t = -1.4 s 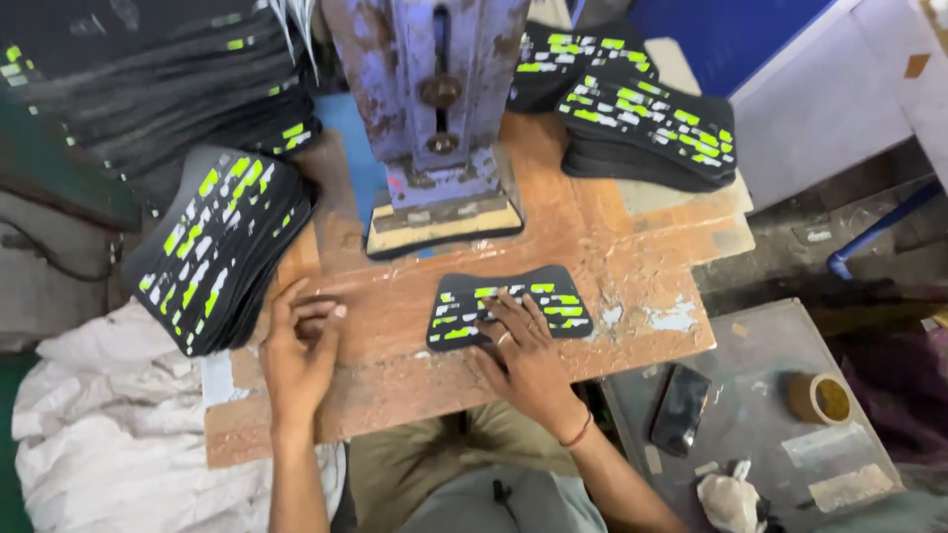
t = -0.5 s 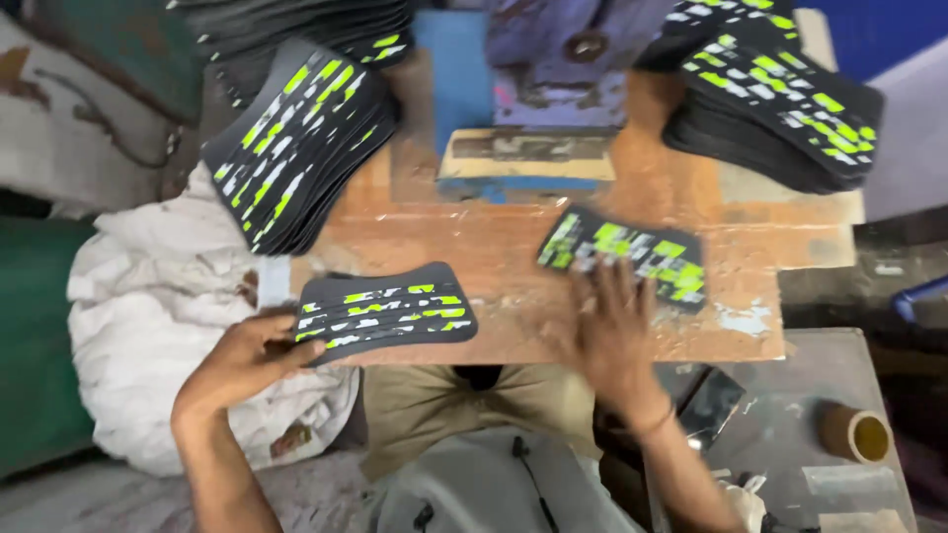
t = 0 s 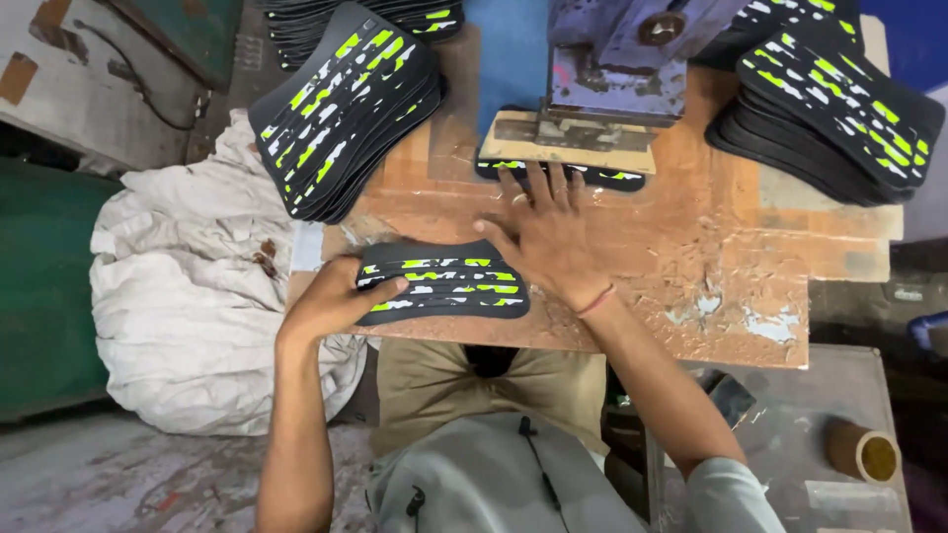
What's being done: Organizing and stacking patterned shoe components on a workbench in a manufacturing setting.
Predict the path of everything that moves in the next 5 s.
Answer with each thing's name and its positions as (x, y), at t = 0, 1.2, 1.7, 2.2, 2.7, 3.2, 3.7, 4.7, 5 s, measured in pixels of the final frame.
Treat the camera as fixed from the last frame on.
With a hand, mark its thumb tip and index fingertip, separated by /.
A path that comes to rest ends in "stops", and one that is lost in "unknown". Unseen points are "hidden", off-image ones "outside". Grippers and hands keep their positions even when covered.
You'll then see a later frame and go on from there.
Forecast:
black shoe piece with green and white pattern: (441, 283) (334, 112) (334, 112) (334, 112) (334, 112) (334, 112) (334, 112) hidden hidden
black shoe piece with green and white pattern: (563, 166) (556, 170) (556, 170) (556, 170) (552, 184) (442, 278) (436, 282) (344, 95) (344, 95)
black shoe piece with green and white pattern: (840, 101) (845, 104) (870, 64) (627, 255) (620, 262) (602, 149) (556, 163) (593, 165) (593, 165)
left hand: (403, 287)/(400, 285) (255, 184)/(207, 156) (442, 259)/(434, 231) (466, 193)/(437, 144) (484, 194)/(489, 167) (397, 288)/(387, 288) (399, 297)/(401, 282) (348, 193)/(327, 174) (444, 250)/(437, 226)
right hand: (480, 232)/(506, 175) (789, 159)/(813, 126) (886, 105)/(876, 121) (597, 292)/(611, 276) (570, 300)/(586, 271) (519, 193)/(556, 149) (478, 221)/(497, 163) (607, 284)/(621, 246) (763, 130)/(799, 100)

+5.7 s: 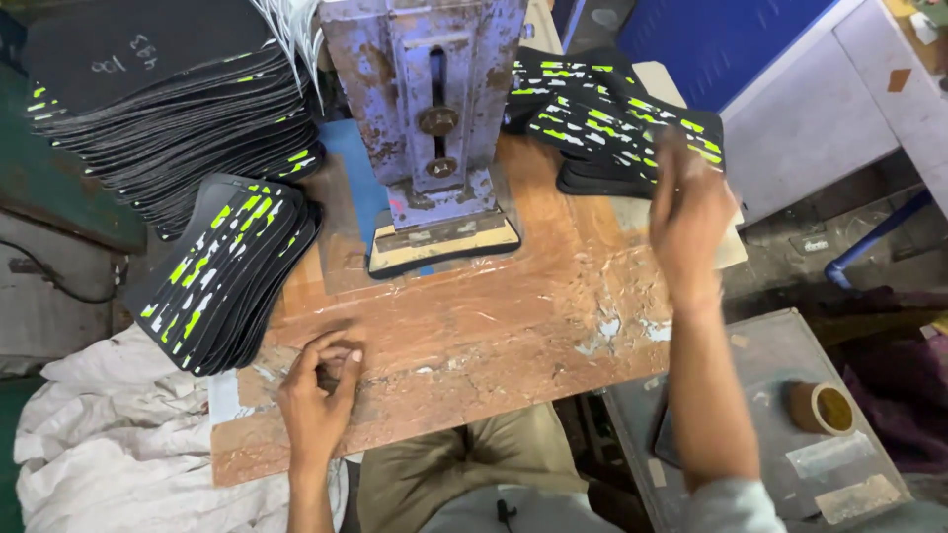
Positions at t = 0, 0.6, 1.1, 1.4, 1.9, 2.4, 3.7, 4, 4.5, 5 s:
black shoe piece with green and white pattern: (443, 250) (443, 250) (351, 356) (362, 374) (361, 355) (211, 247) stops
black shoe piece with green and white pattern: (644, 148) (515, 307) (558, 264) (435, 230) (436, 230) (436, 230) (436, 230) (436, 230) (356, 372) (370, 367)
black shoe piece with green and white pattern: hidden (605, 125) (605, 125) (605, 125) (605, 125) (605, 125) (489, 313) (491, 319) (521, 248) (425, 236)
left hand: (355, 353)/(340, 333) (387, 268)/(365, 231) (302, 408)/(308, 386) (329, 390)/(328, 394) (311, 375)/(309, 372) (158, 301)/(73, 274) (348, 305)/(311, 270) (381, 264)/(360, 229) (304, 425)/(306, 400) (324, 388)/(322, 390)
right hand: (660, 157)/(658, 140) (493, 353)/(493, 328) (503, 336)/(519, 277) (398, 307)/(399, 246) (447, 350)/(446, 291) (493, 350)/(491, 302) (471, 352)/(477, 333) (474, 362)/(476, 333) (471, 308)/(492, 249) (402, 314)/(401, 260)

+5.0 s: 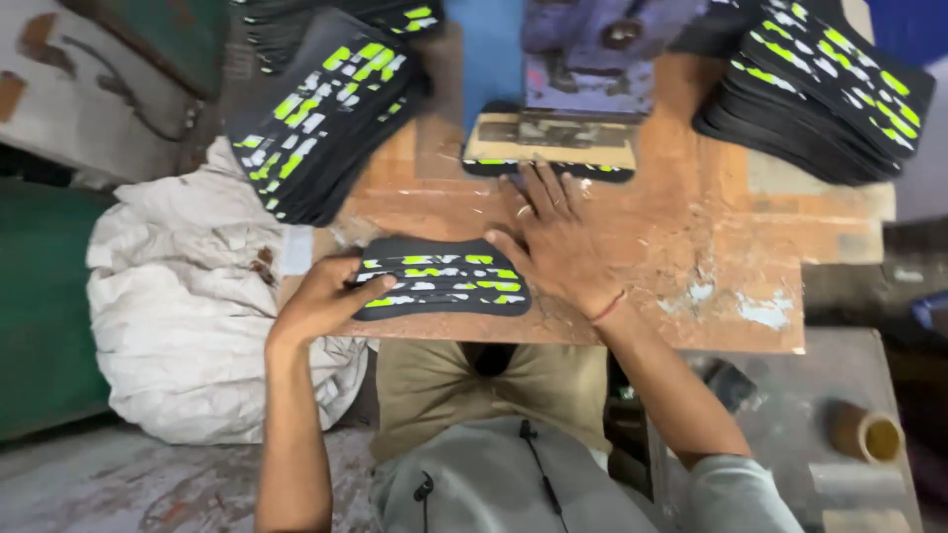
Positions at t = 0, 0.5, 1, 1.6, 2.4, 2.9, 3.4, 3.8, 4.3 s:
black shoe piece with green and white pattern: (443, 278) (430, 279) (305, 99) (305, 99) (305, 99) (305, 99) (305, 99) (305, 99) hidden
black shoe piece with green and white pattern: (550, 155) (569, 162) (569, 162) (569, 162) (550, 155) (437, 273) (431, 272) (418, 273) (311, 100)
black shoe piece with green and white pattern: (837, 77) (837, 77) (787, 168) (607, 265) (602, 261) (548, 166) (548, 159) stops
black shoe piece with green and white pattern: hidden hidden (830, 83) (830, 83) (830, 83) (830, 83) (830, 83) (830, 83) (739, 153)
left hand: (391, 286)/(387, 287) (382, 288)/(380, 281) (270, 148)/(201, 91) (445, 247)/(433, 214) (481, 165)/(481, 149) (384, 279)/(382, 281) (386, 282)/(385, 281) (373, 286)/(368, 285) (253, 148)/(196, 101)
right hand: (490, 234)/(505, 176) (563, 315)/(574, 274) (780, 187)/(775, 175) (561, 302)/(573, 278) (541, 327)/(564, 274) (492, 227)/(509, 167) (517, 294)/(527, 239) (546, 317)/(555, 283) (773, 209)/(771, 188)

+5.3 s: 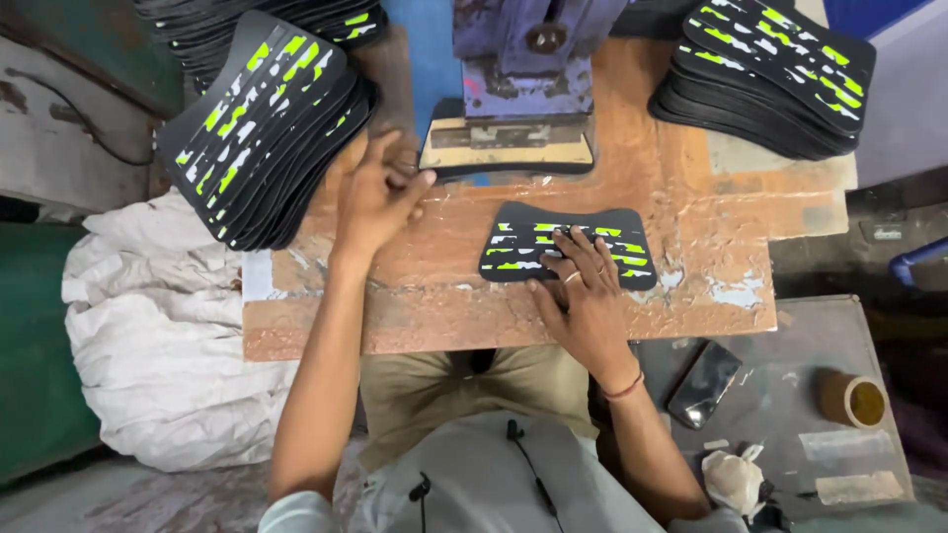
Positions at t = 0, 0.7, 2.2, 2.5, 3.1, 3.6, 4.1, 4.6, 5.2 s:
black shoe piece with green and white pattern: (507, 151) (395, 280) (273, 113) (273, 113) (273, 113) (273, 113) (273, 113) (273, 113) hidden
black shoe piece with green and white pattern: (567, 247) (563, 167) (508, 149) (508, 149) (508, 149) (490, 177) (396, 295) (400, 293) (264, 120)
black shoe piece with green and white pattern: (778, 55) (778, 55) (685, 125) (573, 242) (572, 247) (565, 249) (491, 159) (507, 154) (507, 154)
left hand: (428, 179)/(398, 137) (339, 304)/(333, 309) (291, 187)/(221, 77) (307, 189)/(220, 89) (428, 187)/(399, 149) (425, 208)/(424, 175) (356, 305)/(357, 301) (358, 299)/(355, 296) (221, 175)/(154, 135)
right hand: (534, 285)/(546, 260) (497, 224)/(524, 160) (716, 161)/(709, 144) (550, 287)/(561, 250) (533, 289)/(541, 261) (513, 337)/(533, 273) (442, 232)/(449, 173) (498, 299)/(509, 257) (522, 302)/(523, 284)

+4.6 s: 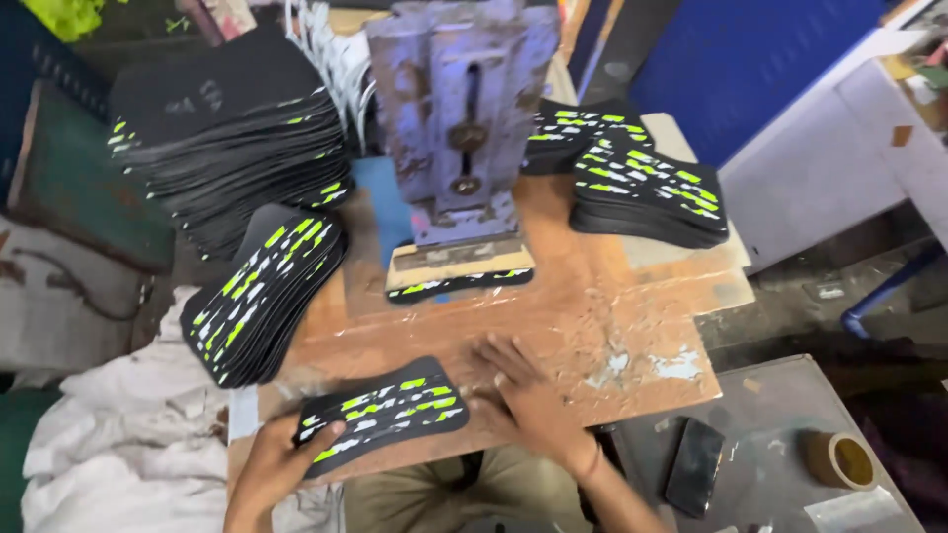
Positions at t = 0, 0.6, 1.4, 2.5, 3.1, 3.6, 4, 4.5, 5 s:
black shoe piece with green and white pattern: (381, 416) (251, 285) stops
black shoe piece with green and white pattern: (649, 181) (649, 181) (649, 181) (649, 181) (649, 181) (639, 185) (621, 214) (512, 348) (515, 353)
left hand: (340, 429)/(337, 426) (212, 335)/(156, 313) (354, 384)/(344, 361) (255, 386)/(298, 354) (359, 393)/(354, 391) (369, 387)/(361, 384) (362, 393)/(357, 389) (357, 392)/(352, 386) (365, 348)/(336, 314)
right hand: (470, 406)/(475, 365) (493, 405)/(491, 388) (498, 357)/(521, 358) (490, 363)/(491, 354) (491, 367)/(493, 359) (641, 223)/(659, 189) (664, 293)/(667, 293) (495, 388)/(496, 366) (497, 389)/(502, 370)

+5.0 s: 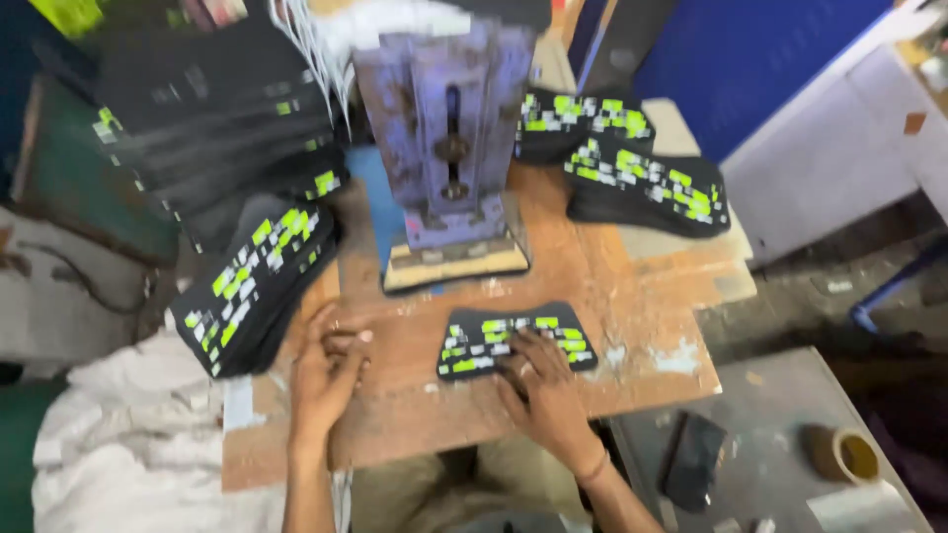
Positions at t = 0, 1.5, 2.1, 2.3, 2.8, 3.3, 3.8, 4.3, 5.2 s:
black shoe piece with green and white pattern: (455, 265) (381, 398) (224, 275) (241, 260) (242, 281) stops
black shoe piece with green and white pattern: (515, 343) (456, 273) (447, 267) (447, 267) (447, 267) (447, 267) (447, 267) (364, 391) (370, 403)
black shoe piece with green and white pattern: (647, 182) (647, 182) (647, 182) (647, 182) (573, 209) (514, 350) (510, 345) (536, 315) (446, 271)
left hand: (366, 339)/(337, 305) (345, 407)/(348, 404) (205, 315)/(205, 309) (222, 288)/(184, 262) (359, 367)/(349, 346) (368, 367)/(358, 349) (400, 290)/(371, 258) (309, 440)/(315, 411) (329, 427)/(331, 421)
right hand: (498, 379)/(503, 360) (403, 347)/(414, 291) (464, 406)/(459, 362) (478, 397)/(476, 354) (619, 235)/(607, 208) (489, 396)/(492, 358) (485, 384)/(487, 352) (498, 388)/(513, 326) (470, 401)/(467, 352)

